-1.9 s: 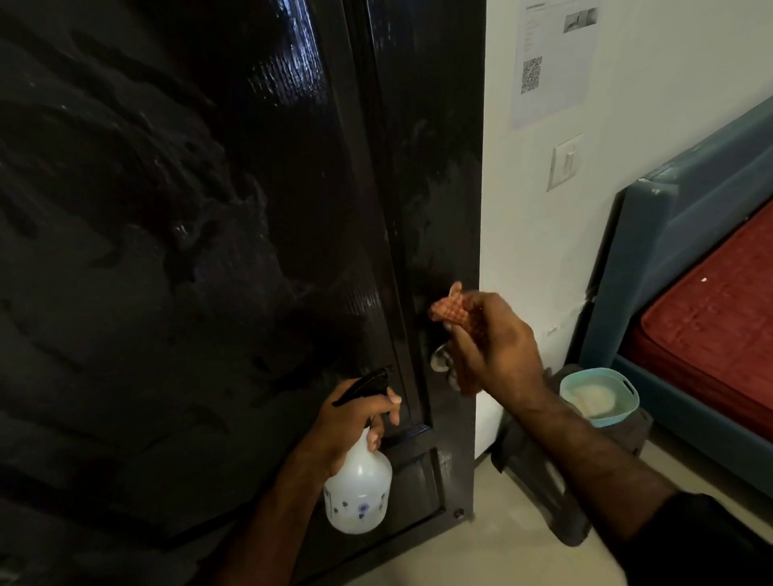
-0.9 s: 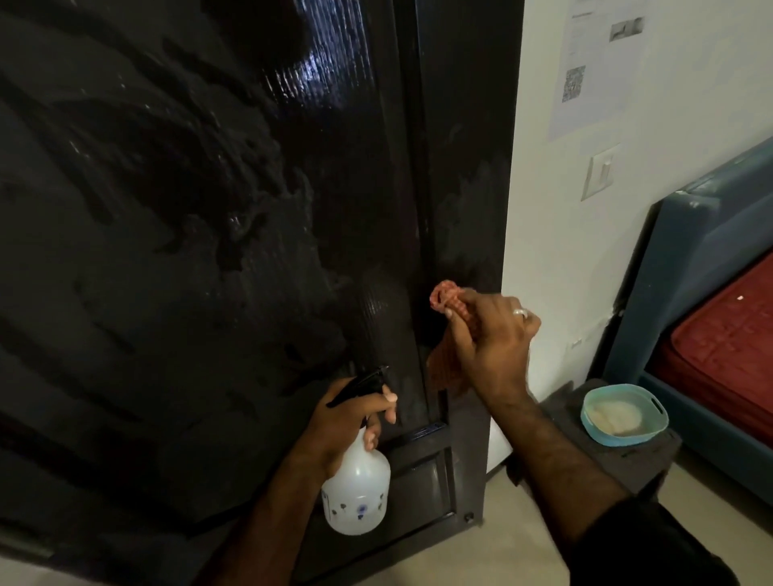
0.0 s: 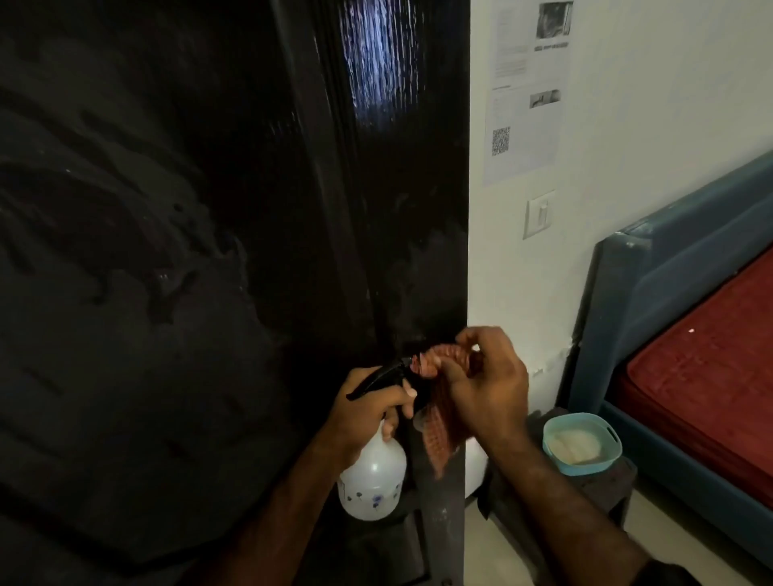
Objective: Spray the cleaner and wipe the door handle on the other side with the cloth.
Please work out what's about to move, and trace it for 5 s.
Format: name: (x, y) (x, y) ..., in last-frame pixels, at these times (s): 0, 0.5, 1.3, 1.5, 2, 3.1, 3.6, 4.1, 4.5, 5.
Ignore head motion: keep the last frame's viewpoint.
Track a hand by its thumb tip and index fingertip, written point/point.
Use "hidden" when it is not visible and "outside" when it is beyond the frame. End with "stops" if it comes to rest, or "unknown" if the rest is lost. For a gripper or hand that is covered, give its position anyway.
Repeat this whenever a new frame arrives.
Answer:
white spray bottle with black trigger: (372, 462) (371, 485) (344, 410) (340, 402) (271, 431) (3, 469) outside outside outside outside
red checkered cloth: (442, 399) (425, 413) (383, 243) (387, 293) (292, 254) outside outside outside outside (148, 298)
dark wooden door with silver knob: (230, 326) (217, 343) (219, 322) (209, 321) (184, 314) (101, 302) stops
left hand: (411, 394)/(405, 404) (393, 400)/(396, 409) (355, 323)/(357, 324) (350, 322)/(353, 323) (275, 345)/(281, 353) (4, 366)/(11, 377) outside outside outside outside
right hand: (445, 355)/(458, 343) (441, 408)/(439, 382) (407, 221)/(404, 190) (409, 297)/(406, 265) (306, 228)/(304, 202) outside outside outside outside (168, 286)/(92, 265)

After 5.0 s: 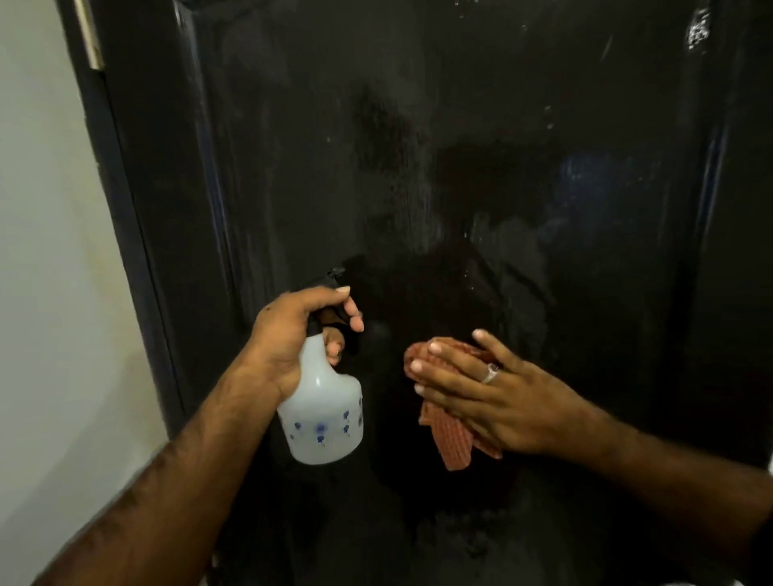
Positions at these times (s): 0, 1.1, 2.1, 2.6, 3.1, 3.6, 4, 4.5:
white spray bottle with black trigger: (320, 394) (256, 468) outside outside outside outside outside outside
red checkered cloth: (449, 411) (349, 308) outside outside (649, 581) outside outside outside
dark wooden door with silver knob: (459, 405) (459, 405) (459, 405) (459, 405) (459, 405) (459, 405) (511, 445) (520, 468)
left hand: (353, 294)/(356, 312) (269, 383)/(277, 394) outside outside outside outside outside outside
right hand: (463, 403)/(423, 369) (349, 335)/(339, 287) outside outside outside/(679, 585) outside outside/(688, 585) outside

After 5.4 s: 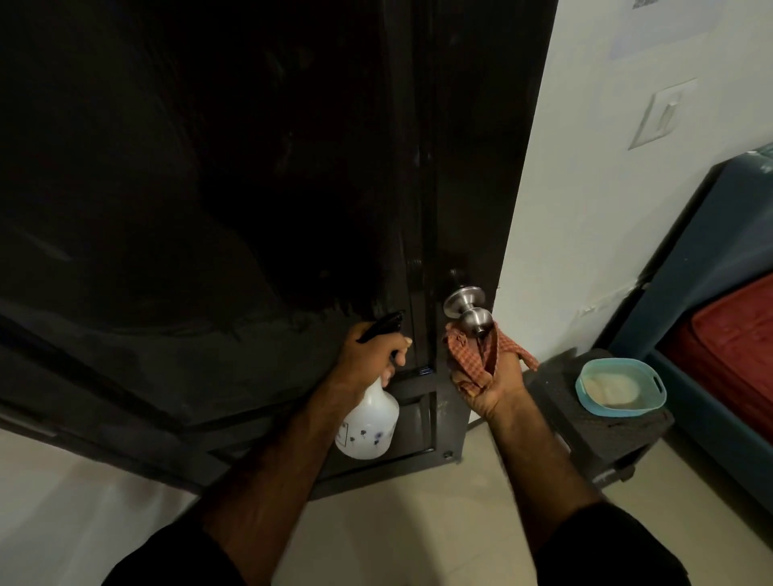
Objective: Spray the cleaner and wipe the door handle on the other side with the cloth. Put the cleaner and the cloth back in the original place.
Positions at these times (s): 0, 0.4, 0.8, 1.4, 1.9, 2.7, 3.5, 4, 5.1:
white spray bottle with black trigger: (368, 410) (395, 413) (442, 431) (461, 439) (445, 404) (411, 325) (409, 345) (440, 376) (503, 350)
red checkered cloth: (479, 355) (494, 404) (492, 390) (486, 384) (465, 354) (442, 306) (474, 331) (527, 366) (543, 332)
dark wooden door with silver knob: (254, 224) (269, 231) (276, 229) (289, 231) (286, 214) (292, 192) (313, 243) stops
left hand: (407, 342)/(403, 353) (427, 346)/(425, 358) (441, 354)/(426, 355) (451, 369)/(443, 373) (434, 341)/(431, 346) (401, 293)/(401, 301) (415, 303)/(405, 304) (471, 329)/(466, 329) (505, 321)/(498, 320)
right hand: (491, 323)/(459, 324) (493, 390)/(486, 381) (494, 341)/(477, 361) (498, 320)/(467, 345) (482, 304)/(452, 322) (456, 264)/(436, 280) (480, 285)/(462, 308) (540, 318)/(517, 340) (558, 310)/(555, 311)

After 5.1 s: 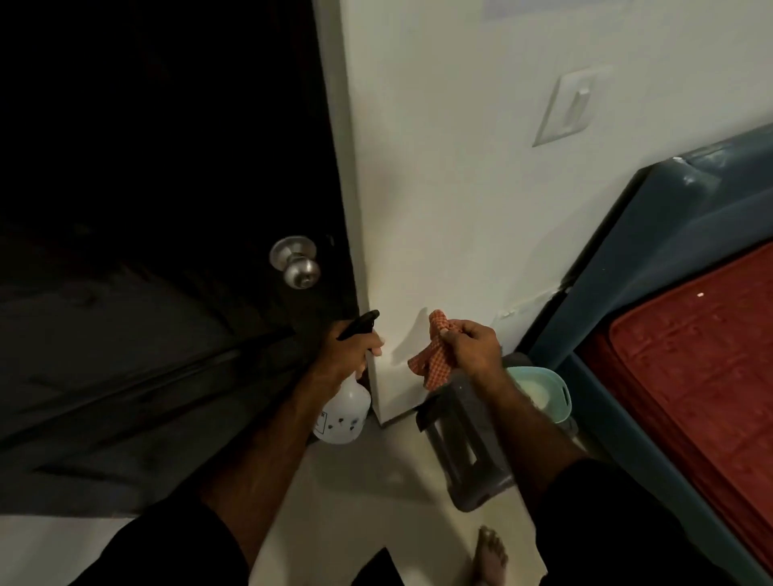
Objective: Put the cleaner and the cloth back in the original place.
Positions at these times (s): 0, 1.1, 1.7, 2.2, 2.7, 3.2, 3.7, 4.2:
white spray bottle with black trigger: (343, 401) (530, 375) (532, 386) (579, 438) stops
red checkered cloth: (435, 353) (545, 377) (564, 391) (512, 398) (434, 402) (405, 409) (425, 354) (436, 384)
left hand: (384, 344)/(380, 341) (529, 378)/(514, 352) (525, 397)/(509, 368) (484, 387)/(481, 388) (394, 354)/(396, 364) (369, 332)/(354, 328) (385, 346)/(368, 352) (361, 320)/(366, 317)
right hand: (452, 329)/(451, 328) (553, 365)/(550, 363) (574, 374)/(571, 374) (525, 376)/(513, 365) (475, 392)/(463, 373) (426, 346)/(432, 340) (422, 284)/(421, 291) (447, 282)/(439, 271)

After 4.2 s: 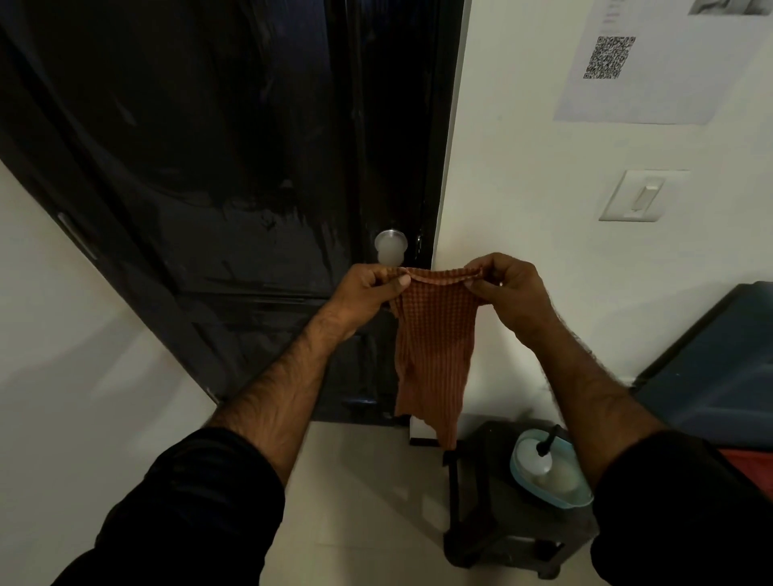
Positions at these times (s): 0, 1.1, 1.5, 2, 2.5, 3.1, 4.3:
red checkered cloth: (435, 348) (457, 362) (460, 359) (456, 360) (452, 358) (464, 345) (575, 514)
left hand: (403, 283)/(407, 285) (399, 308)/(419, 350) (447, 329)/(438, 327) (434, 332)/(430, 320) (436, 323)/(438, 315) (439, 300)/(438, 302) (566, 486)/(561, 478)
right hand: (469, 282)/(466, 272) (460, 318)/(452, 311) (476, 338)/(469, 320) (478, 329)/(483, 326) (487, 342)/(484, 313) (505, 310)/(500, 314) (619, 516)/(612, 507)

